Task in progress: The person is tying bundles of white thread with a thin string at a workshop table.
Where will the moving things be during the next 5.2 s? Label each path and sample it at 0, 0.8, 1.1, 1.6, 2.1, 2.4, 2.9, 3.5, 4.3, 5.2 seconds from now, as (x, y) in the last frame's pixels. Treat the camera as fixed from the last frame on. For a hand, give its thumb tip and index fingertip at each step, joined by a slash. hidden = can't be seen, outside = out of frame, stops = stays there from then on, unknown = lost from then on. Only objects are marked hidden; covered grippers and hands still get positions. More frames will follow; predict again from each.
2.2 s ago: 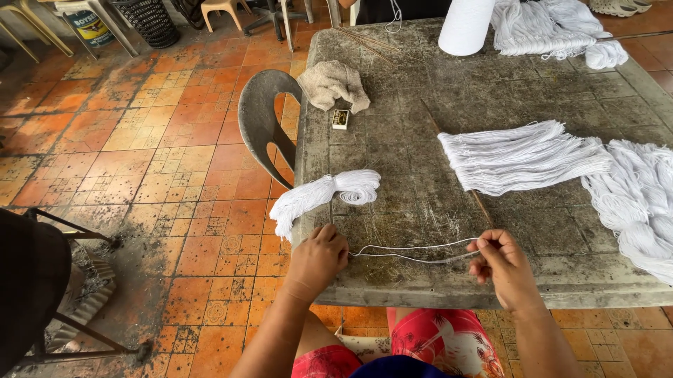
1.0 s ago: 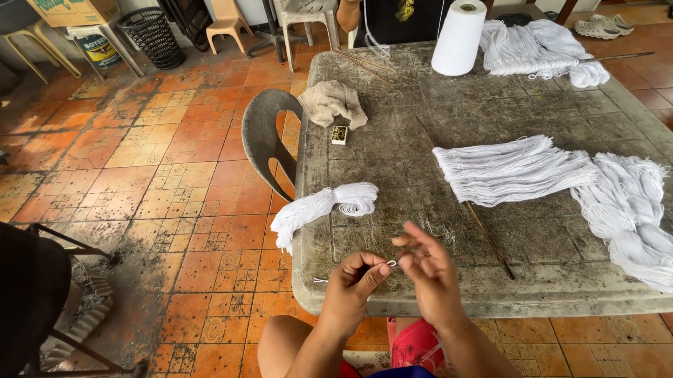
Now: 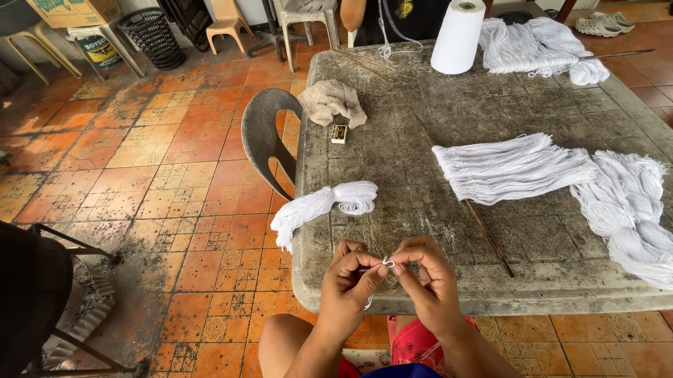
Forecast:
white string (gathered into a looped bunch): (387, 262) (428, 265) (452, 213) (450, 224) (458, 215) (460, 218) (414, 249) (443, 286) (442, 288) (445, 256)
thin white string: hidden hidden hidden hidden (408, 186) (440, 231) (410, 238) (386, 250) (397, 249) (374, 265)
left hand: (384, 268)/(385, 270) (405, 283)/(411, 283) (356, 200)/(358, 198) (348, 199)/(347, 185) (341, 201)/(346, 186) (360, 203)/(362, 187) (409, 240)/(403, 244) (307, 245)/(306, 246) (338, 267)/(334, 268) (336, 249)/(341, 242)
right hand: (399, 266)/(393, 261) (396, 277)/(427, 210) (496, 186)/(491, 175) (367, 199)/(369, 195) (494, 161)/(493, 160) (468, 205)/(464, 205) (430, 233)/(426, 242) (470, 237)/(466, 247) (472, 236)/(466, 240) (407, 250)/(412, 234)

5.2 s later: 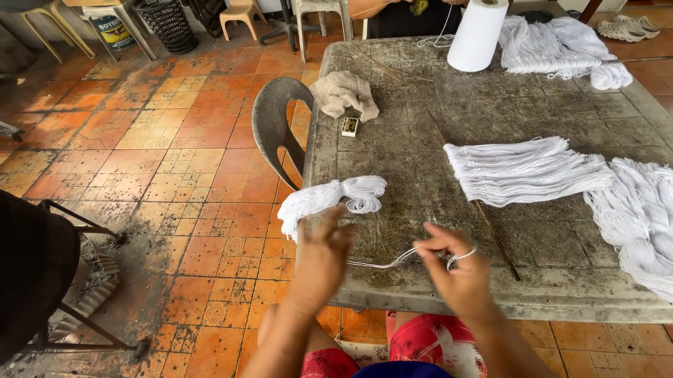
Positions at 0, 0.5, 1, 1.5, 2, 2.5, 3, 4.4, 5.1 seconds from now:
white string (gathered into a looped bunch): (461, 257) (462, 270) (423, 268) (450, 259) (442, 260) (423, 273) (465, 205) (448, 247) (441, 269)
thin white string: (387, 262) (409, 255) (404, 246) (409, 261) (411, 256) hidden hidden hidden hidden
thin white string: hidden hidden hidden hidden hidden hidden hidden (412, 233) (405, 249)
left hand: (349, 244)/(354, 237) (406, 256)/(405, 257) (400, 254)/(400, 249) (405, 266)/(404, 264) (405, 260)/(404, 260) (415, 271)/(414, 270) (353, 204)/(356, 193) (398, 218)/(420, 207) (370, 256)/(368, 256)
right hand: (422, 249)/(428, 233) (419, 256)/(430, 235) (407, 260)/(402, 255) (415, 258)/(413, 251) (436, 250)/(426, 253) (394, 304)/(393, 254) (487, 169)/(484, 161) (425, 222)/(425, 230) (451, 234)/(449, 239)

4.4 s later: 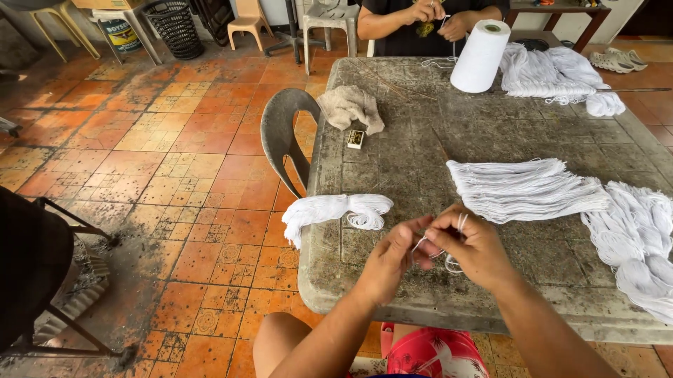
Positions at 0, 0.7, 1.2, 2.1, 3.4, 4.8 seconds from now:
white string (gathered into a looped bunch): (455, 257) (445, 280) (458, 283) (463, 284) (413, 308) (414, 264)
thin white string: (421, 243) (410, 258) (400, 263) (415, 267) (403, 290) (390, 264)
left hand: (408, 226)/(428, 218) (376, 264)/(374, 264) (316, 250)/(317, 247) (346, 270)/(342, 265) (406, 286)/(410, 284) (380, 268)/(380, 267)
right hand: (434, 232)/(433, 240) (456, 246)/(453, 251) (487, 258)/(488, 257) (503, 268)/(507, 256) (398, 273)/(396, 291) (417, 257)/(411, 264)

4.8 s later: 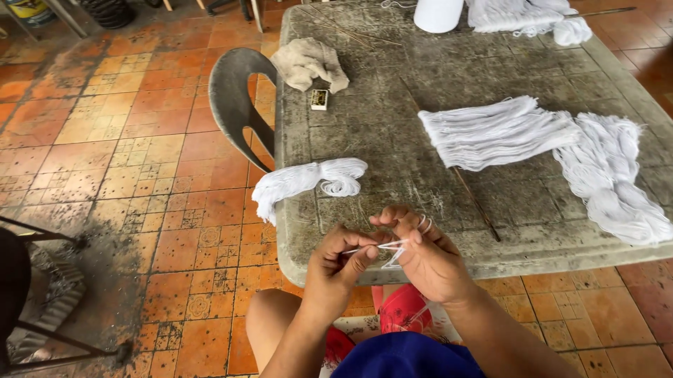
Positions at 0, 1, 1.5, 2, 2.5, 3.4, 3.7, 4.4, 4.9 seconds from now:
white string (gathered into a looped bunch): (410, 244) (435, 192) (428, 191) (429, 191) (416, 200) (422, 253) (432, 256) (431, 257) (441, 253)
thin white string: hidden hidden hidden hidden (387, 170) (375, 225) (370, 229) (366, 229) (378, 226)
left hand: (374, 250)/(374, 249) (320, 182)/(321, 174) (325, 183)/(323, 173) (326, 183)/(324, 171) (323, 183)/(327, 172) (323, 242)/(330, 242) (269, 231)/(269, 227) (294, 239)/(291, 242) (290, 227)/(292, 224)
right hand: (413, 236)/(407, 244) (373, 186)/(371, 182) (347, 174)/(350, 173) (345, 173)/(349, 172) (423, 163)/(424, 160) (427, 205)/(425, 207) (438, 206)/(435, 209) (440, 204)/(438, 207) (452, 205)/(447, 197)

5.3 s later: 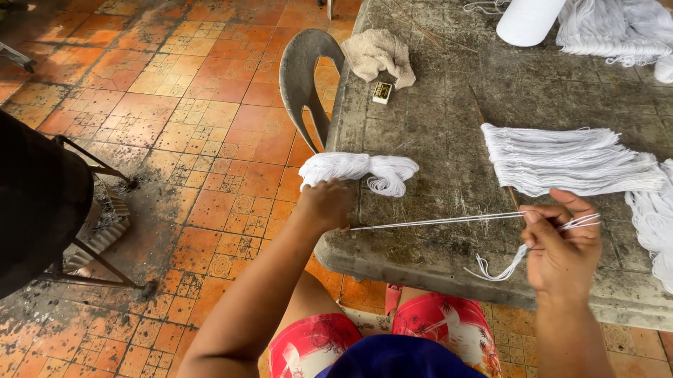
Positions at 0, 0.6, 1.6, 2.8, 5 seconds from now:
white string (gathered into a looped bunch): (512, 262) (467, 251) (445, 249) (446, 252) (579, 214)
thin white string: (436, 222) (411, 243) (410, 236) (404, 240) hidden
left hand: (347, 230)/(339, 211) (411, 244)/(409, 244) (407, 241)/(407, 240) (397, 237)/(398, 238) (364, 179)/(376, 163)
right hand: (530, 216)/(553, 193) (421, 248)/(431, 223) (417, 243)/(419, 233) (417, 250)/(411, 243) (633, 150)/(617, 167)

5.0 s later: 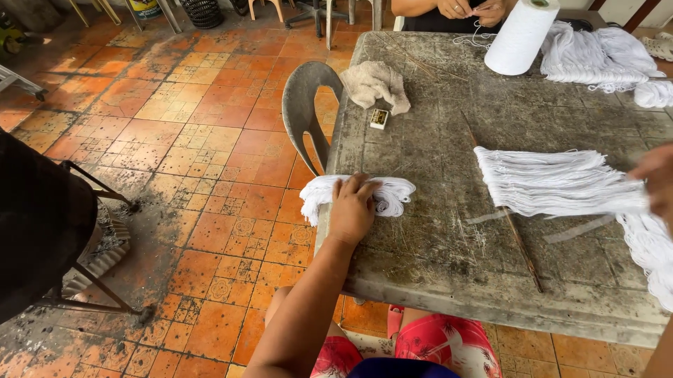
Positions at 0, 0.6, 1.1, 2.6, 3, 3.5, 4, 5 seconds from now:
white string (gathered into a looped bunch): (578, 229) (467, 279) (473, 286) (481, 263) (479, 263) (439, 268) (464, 255) (444, 269)
thin white string: (489, 217) (429, 248) (423, 254) (417, 258) (426, 250) (423, 243) (422, 249) hidden
left hand: (368, 197)/(380, 182) (382, 244)/(380, 250) (365, 237)/(362, 236) (402, 231)/(419, 220) (426, 252)/(425, 249) (418, 248)/(419, 246) (421, 250)/(420, 250) (432, 276)/(426, 277)
right hand: (624, 166)/(611, 183) (484, 248)/(479, 248) (490, 255)/(487, 257) (443, 249)/(445, 226) (432, 248)/(434, 230) (424, 255)/(415, 250) (431, 247)/(433, 244) (411, 298)/(415, 241)

